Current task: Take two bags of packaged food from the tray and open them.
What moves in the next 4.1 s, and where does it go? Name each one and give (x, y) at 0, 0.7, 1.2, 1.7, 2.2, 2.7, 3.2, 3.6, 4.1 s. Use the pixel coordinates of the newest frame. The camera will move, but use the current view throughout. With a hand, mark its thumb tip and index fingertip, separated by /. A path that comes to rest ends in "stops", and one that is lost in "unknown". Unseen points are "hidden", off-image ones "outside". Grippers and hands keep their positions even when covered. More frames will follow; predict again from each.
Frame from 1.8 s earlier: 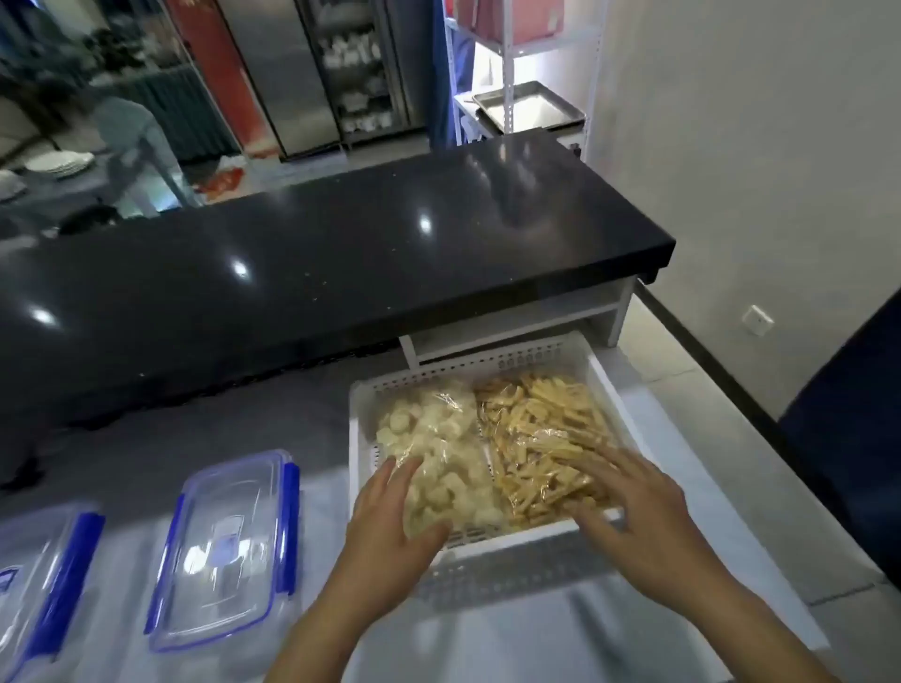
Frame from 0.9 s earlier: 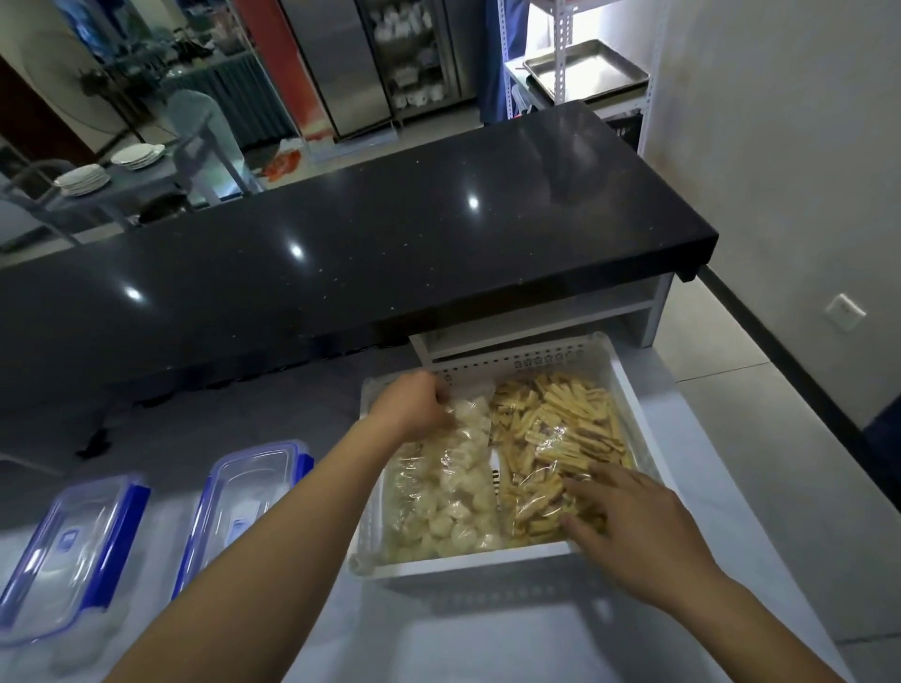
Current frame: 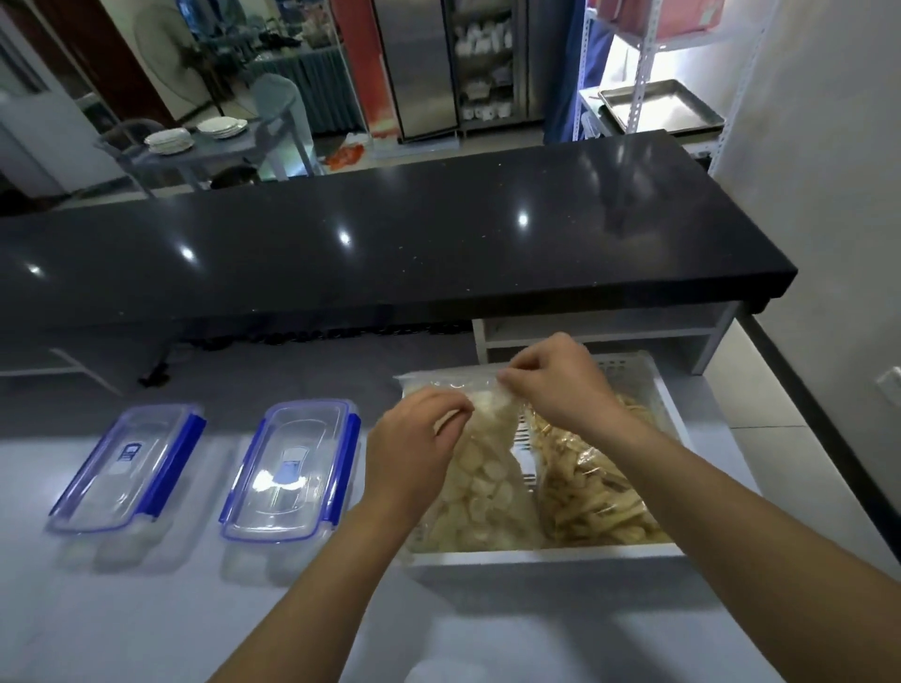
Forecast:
clear bag of white food balls: (473, 472) (461, 459) (442, 465) (437, 461) (443, 463) (444, 468) (458, 462) stops
left hand: (464, 410)/(471, 405) (437, 457)/(445, 459) (418, 437)/(423, 445) (439, 429)/(443, 447) (461, 459)/(446, 468) (462, 463)/(448, 476) (462, 456)/(462, 454) (463, 460)/(464, 462) (464, 464)/(467, 467)
right hand: (497, 368)/(502, 388) (468, 517)/(464, 522) (429, 472)/(436, 426) (440, 482)/(436, 449) (447, 486)/(447, 498) (465, 485)/(465, 505) (471, 477)/(474, 498) (465, 495)/(474, 503) (467, 477)/(467, 469)

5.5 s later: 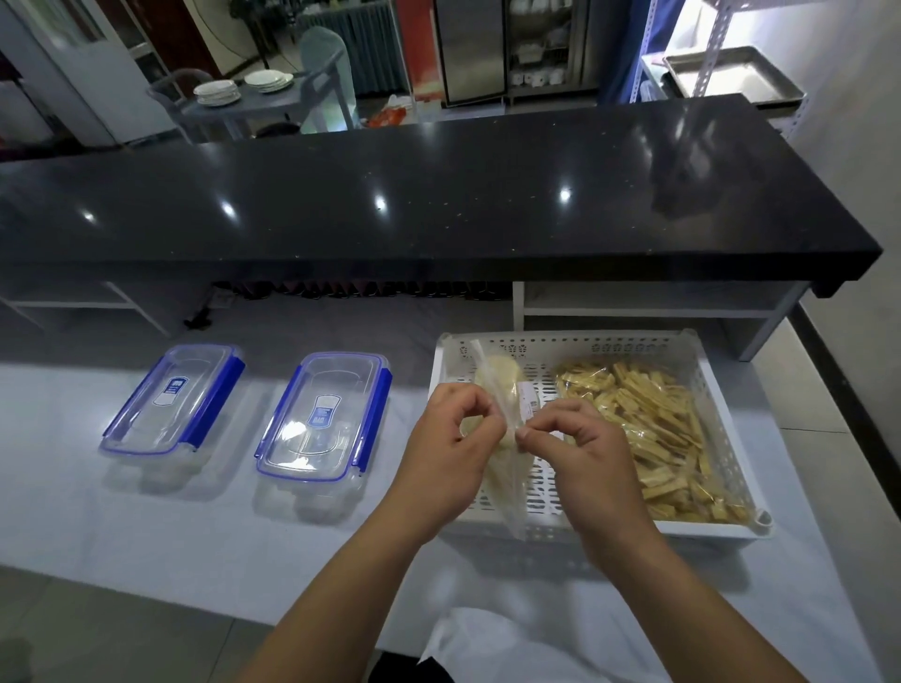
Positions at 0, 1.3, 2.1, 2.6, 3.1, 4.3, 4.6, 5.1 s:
clear bag of white food balls: (504, 423) (509, 407) (480, 362) (463, 356) (447, 353) (448, 345) stops
clear bag of yellow food sticks: (643, 439) (643, 439) (643, 439) (643, 439) (643, 439) (643, 439) (653, 448) (664, 447)
left hand: (500, 413)/(503, 423) (458, 384)/(446, 412) (399, 302)/(400, 327) (388, 307)/(396, 321) (370, 308)/(366, 311) (660, 390)/(669, 353) (669, 370)/(673, 349) (671, 343)/(673, 350)
right hand: (516, 433)/(517, 445) (553, 402)/(580, 432) (512, 283)/(527, 310) (505, 289)/(520, 320) (545, 357)/(549, 332) (681, 521)/(663, 510) (715, 522)/(706, 480) (790, 515)/(808, 472)

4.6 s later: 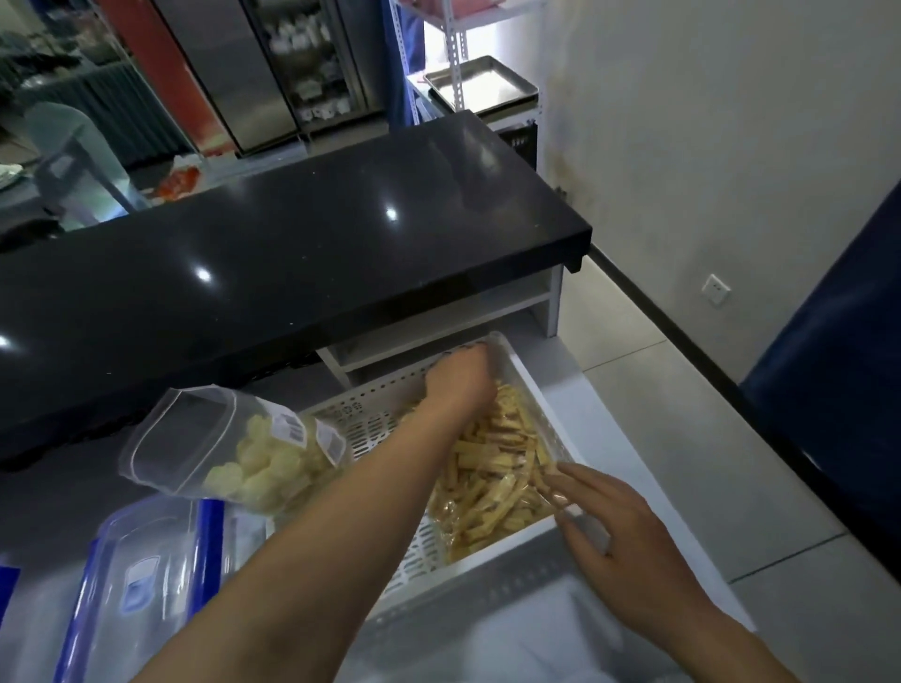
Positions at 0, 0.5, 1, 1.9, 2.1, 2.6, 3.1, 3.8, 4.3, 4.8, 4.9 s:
clear bag of yellow food sticks: (489, 465) (495, 465) (462, 383) (450, 450) (451, 452) (447, 452) (447, 452) (443, 466) stops
left hand: (487, 377)/(486, 354) (480, 351)/(486, 356) (432, 268)/(435, 256) (432, 441)/(427, 414) (402, 397)/(403, 396) (421, 429)/(428, 430) (409, 437)/(420, 442) (405, 470)/(402, 477) (408, 480)/(403, 486) (412, 468)/(416, 482) (410, 468)/(416, 487)
right hand: (553, 515)/(533, 480) (603, 479)/(596, 442) (505, 438)/(504, 377) (429, 415)/(433, 435) (434, 438)/(434, 457) (447, 455)/(439, 475) (459, 438)/(452, 466) (415, 459)/(425, 470) (416, 470)/(421, 487) (412, 454)/(428, 485) (414, 453)/(427, 485)

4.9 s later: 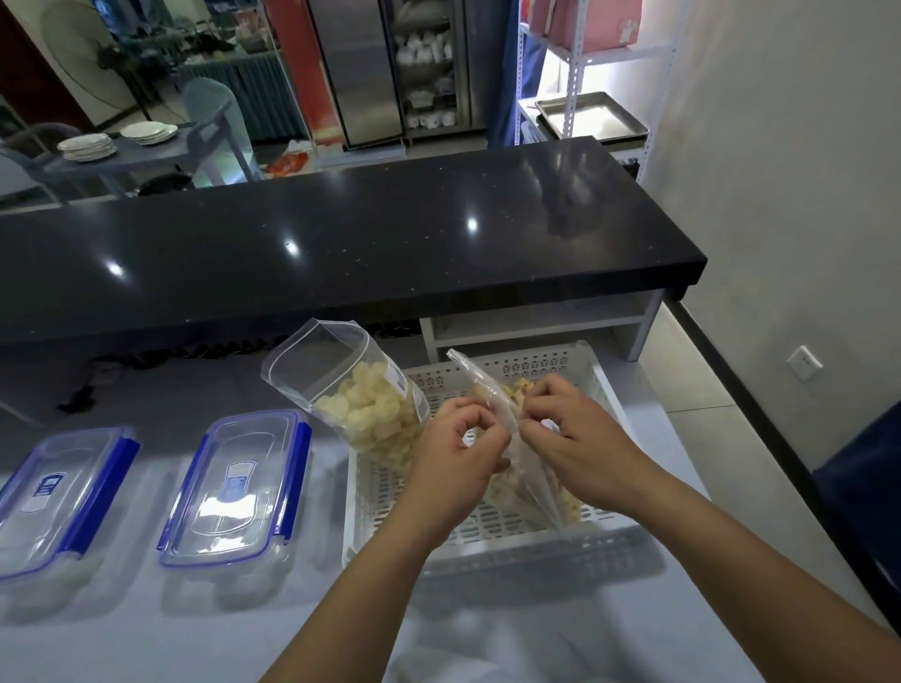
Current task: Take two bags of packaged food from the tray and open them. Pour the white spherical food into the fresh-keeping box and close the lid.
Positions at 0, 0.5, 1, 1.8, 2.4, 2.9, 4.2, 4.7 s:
clear bag of yellow food sticks: (521, 451) (522, 452) (526, 437) (544, 398) (579, 377) (583, 407) (518, 423) (518, 423)
clear food box with blue latches: (239, 503) (239, 503) (239, 503) (239, 503) (239, 503) (239, 503) (239, 503) (200, 525)
clear lid with blue seal: (235, 486) (235, 486) (235, 486) (235, 486) (235, 486) (235, 486) (235, 486) (168, 512)
left hand: (506, 430)/(509, 448) (516, 417)/(518, 447) (467, 424)/(458, 428) (522, 363)/(528, 349) (543, 271)/(567, 253) (566, 320)/(574, 313) (149, 540)/(134, 507) (134, 552)/(145, 524)
right hand: (513, 417)/(522, 447) (520, 422)/(528, 451) (596, 387)/(602, 395) (629, 349)/(650, 380) (678, 260)/(676, 284) (682, 321)/(681, 337) (241, 537)/(256, 485) (251, 533)/(256, 508)

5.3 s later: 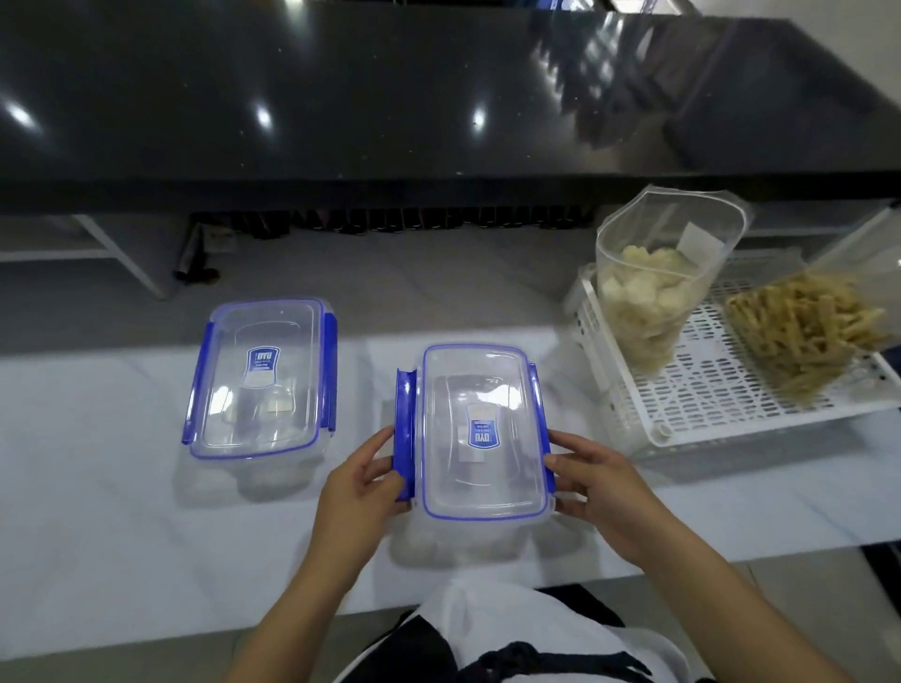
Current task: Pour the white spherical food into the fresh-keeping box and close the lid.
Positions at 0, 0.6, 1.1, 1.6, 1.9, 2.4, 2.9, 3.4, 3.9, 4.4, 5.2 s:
clear bag of white food balls: (655, 282) (655, 282) (655, 282) (655, 282) (655, 282) (655, 282) (655, 282) (655, 282) (665, 287) (709, 255) (605, 347)
clear lid with blue seal: (481, 431) (478, 436) (477, 434) (451, 383) (428, 340) (463, 99) (462, 130) stops
left hand: (397, 473)/(399, 424) (430, 476)/(420, 414) (437, 471)/(426, 407) (384, 431)/(381, 368) (397, 387)/(385, 333) (409, 408)/(408, 354) (412, 421)/(411, 370) (637, 305)/(638, 200) (721, 244)/(734, 209) (793, 174)/(801, 178) (783, 230)/(820, 234)
right hand: (543, 463)/(534, 434) (558, 476)/(540, 453) (536, 450)/(532, 437) (520, 401)/(516, 367) (482, 369)/(467, 344) (521, 131)/(478, 121) (496, 155)/(474, 136) (751, 349)/(761, 316) (744, 422)/(735, 396) (788, 376)/(794, 304) (628, 451)/(613, 313)

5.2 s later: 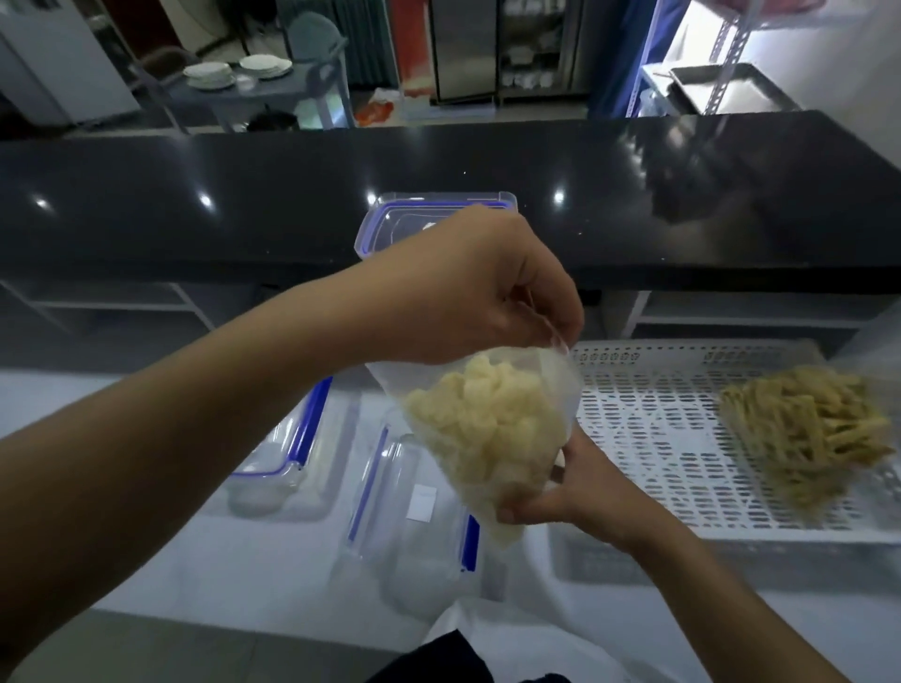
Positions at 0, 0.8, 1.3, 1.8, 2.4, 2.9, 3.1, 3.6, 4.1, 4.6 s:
clear bag of white food balls: (486, 420) (494, 512) (498, 513) (494, 488) (472, 468) (472, 467) (463, 462) (423, 469) (431, 461) (418, 450)
left hand: (551, 332)/(574, 338) (410, 425)/(424, 412) (412, 444)/(420, 436) (403, 438)/(406, 434) (397, 450)/(399, 447) (392, 455)/(399, 449) (382, 469)/(390, 464) (361, 464)/(373, 442) (409, 391)/(419, 392) (391, 365)/(403, 359)
right hand: (494, 521)/(507, 389) (523, 590)/(523, 473) (534, 577)/(531, 465) (543, 526)/(529, 446) (514, 486)/(498, 422) (498, 484)/(487, 420) (486, 480)/(469, 420) (446, 487)/(404, 445) (438, 489)/(432, 411) (452, 477)/(454, 469)

